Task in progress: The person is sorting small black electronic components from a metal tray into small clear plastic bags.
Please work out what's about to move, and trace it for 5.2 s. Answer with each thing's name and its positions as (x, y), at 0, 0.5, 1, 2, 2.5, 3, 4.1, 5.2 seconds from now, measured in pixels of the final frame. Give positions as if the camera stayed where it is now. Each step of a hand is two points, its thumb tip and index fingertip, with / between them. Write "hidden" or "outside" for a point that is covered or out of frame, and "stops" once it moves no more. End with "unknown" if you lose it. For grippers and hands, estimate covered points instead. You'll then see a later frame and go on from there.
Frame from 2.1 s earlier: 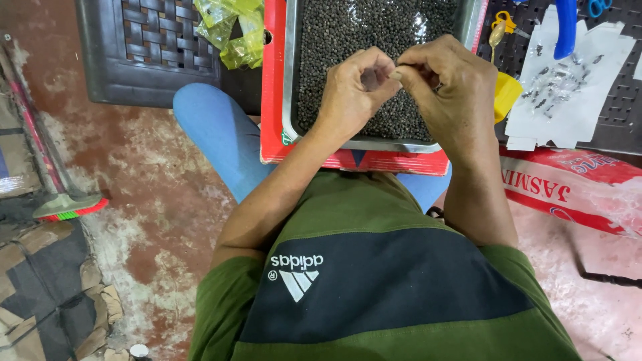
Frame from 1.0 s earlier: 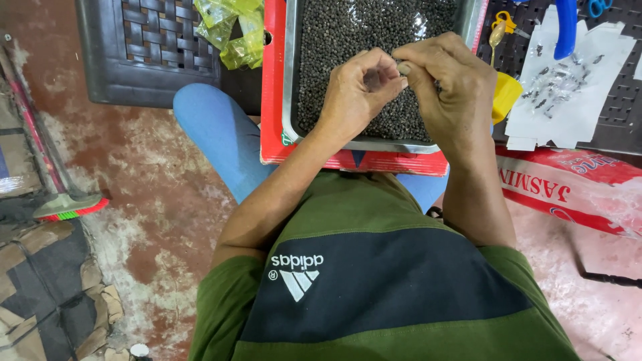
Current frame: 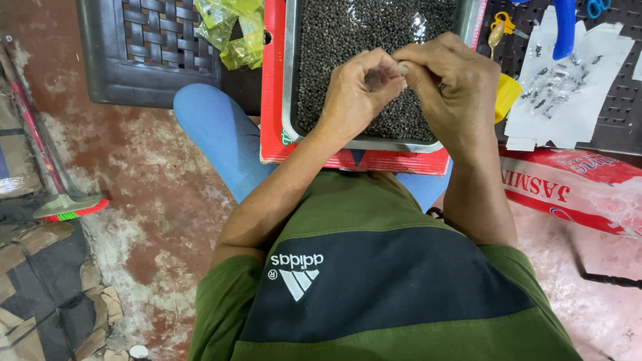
small clear plastic bag: (376, 77) (376, 77) (377, 77) (376, 77) (374, 74) (400, 102) (403, 60) (390, 69)
left hand: (405, 83)/(398, 83) (404, 82)/(395, 84) (406, 81)/(398, 82) (405, 83)/(394, 85) (373, 49)/(405, 91) (408, 72)/(417, 112) (394, 75)/(396, 68) (385, 81)/(379, 72)
right hand: (403, 58)/(394, 57) (406, 59)/(393, 56) (415, 69)/(391, 59) (416, 62)/(417, 66) (434, 78)/(430, 63) (406, 92)/(404, 76) (417, 75)/(413, 74) (400, 75)/(407, 79)

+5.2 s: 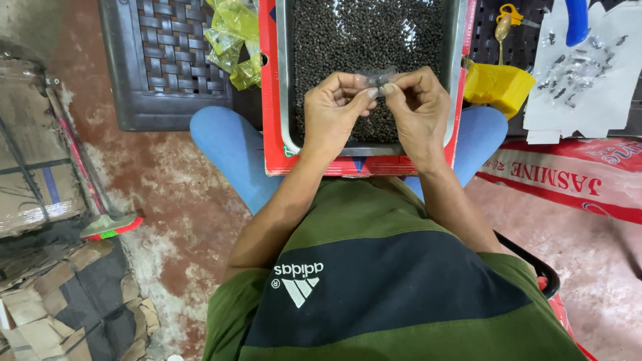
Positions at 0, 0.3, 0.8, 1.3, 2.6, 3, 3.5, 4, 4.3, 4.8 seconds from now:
small clear plastic bag: (377, 79) (379, 75) (384, 84) (382, 86) (452, 99) (438, 102) (429, 102) (420, 100) (427, 108) (433, 107)
left hand: (374, 91)/(368, 82) (377, 91)/(369, 85) (384, 97)/(369, 56) (384, 102)/(372, 66) (380, 93)/(386, 87) (435, 98)/(437, 94) (413, 95)/(419, 95) (409, 95)/(413, 97) (422, 105)/(429, 105) (421, 102)/(425, 104)
right hand: (387, 84)/(394, 88) (387, 89)/(394, 81) (392, 95)/(397, 98) (400, 95)/(397, 89) (473, 94)/(472, 91) (443, 102)/(444, 96) (451, 100)/(452, 88) (457, 100)/(451, 98) (433, 107)/(426, 98) (441, 109)/(441, 94)

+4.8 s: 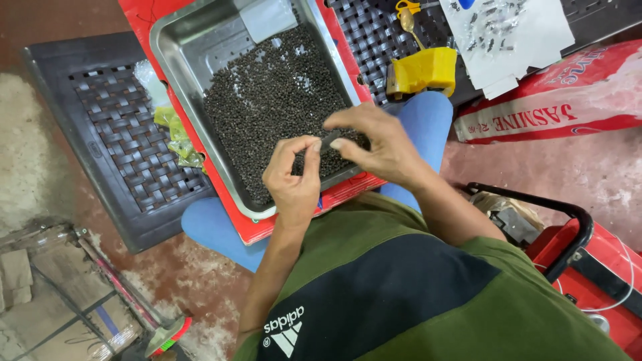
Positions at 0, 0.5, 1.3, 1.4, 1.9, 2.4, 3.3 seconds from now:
small clear plastic bag: (325, 141) (331, 147) (338, 177) (335, 177) (333, 174) (337, 169) hidden
small filled plastic packet: hidden hidden (461, 133) (460, 127) (482, 82) hidden hidden
left hand: (314, 142)/(316, 143) (324, 145)/(328, 144) (338, 180)/(334, 178) (335, 178)/(331, 176) (334, 173)/(331, 174) (336, 168)/(335, 170) (323, 171)/(319, 165)
right hand: (336, 138)/(327, 128) (339, 140)/(334, 143) (469, 148)/(464, 141) (468, 133)/(462, 132) (495, 78)/(492, 75) (465, 104)/(461, 98) (287, 113)/(277, 111)

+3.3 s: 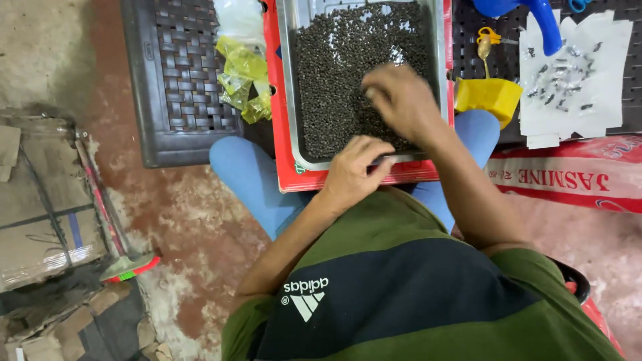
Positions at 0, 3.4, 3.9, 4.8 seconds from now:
left hand: (392, 159)/(391, 151) (338, 95)/(341, 82) (362, 79)/(362, 75) (365, 90)/(361, 91)
right hand: (373, 91)/(364, 86) outside/(397, 4) (369, 79)/(370, 72) (367, 83)/(372, 83)

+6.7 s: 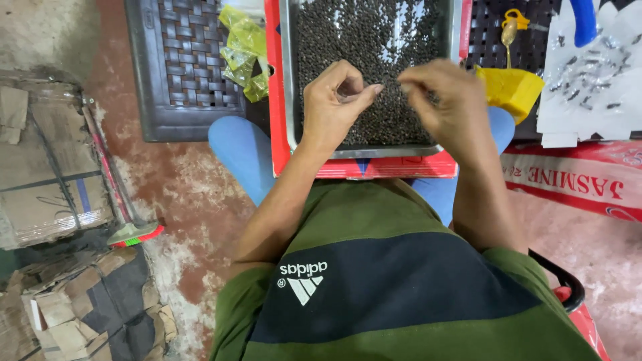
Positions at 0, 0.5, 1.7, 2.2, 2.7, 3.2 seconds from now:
small clear plastic bag: (350, 92) (343, 88) (342, 81) (365, 89) (371, 84) (372, 83)
left hand: (381, 87)/(358, 97) (374, 78)/(354, 88) (370, 76)/(354, 83) (394, 87)/(380, 90) (397, 83)/(381, 88) (400, 81)/(378, 87)
right hand: (404, 91)/(395, 84) (394, 104)/(388, 99) (395, 117)/(394, 108) (401, 67)/(390, 69) (391, 65)/(382, 68) (387, 66)/(376, 64)

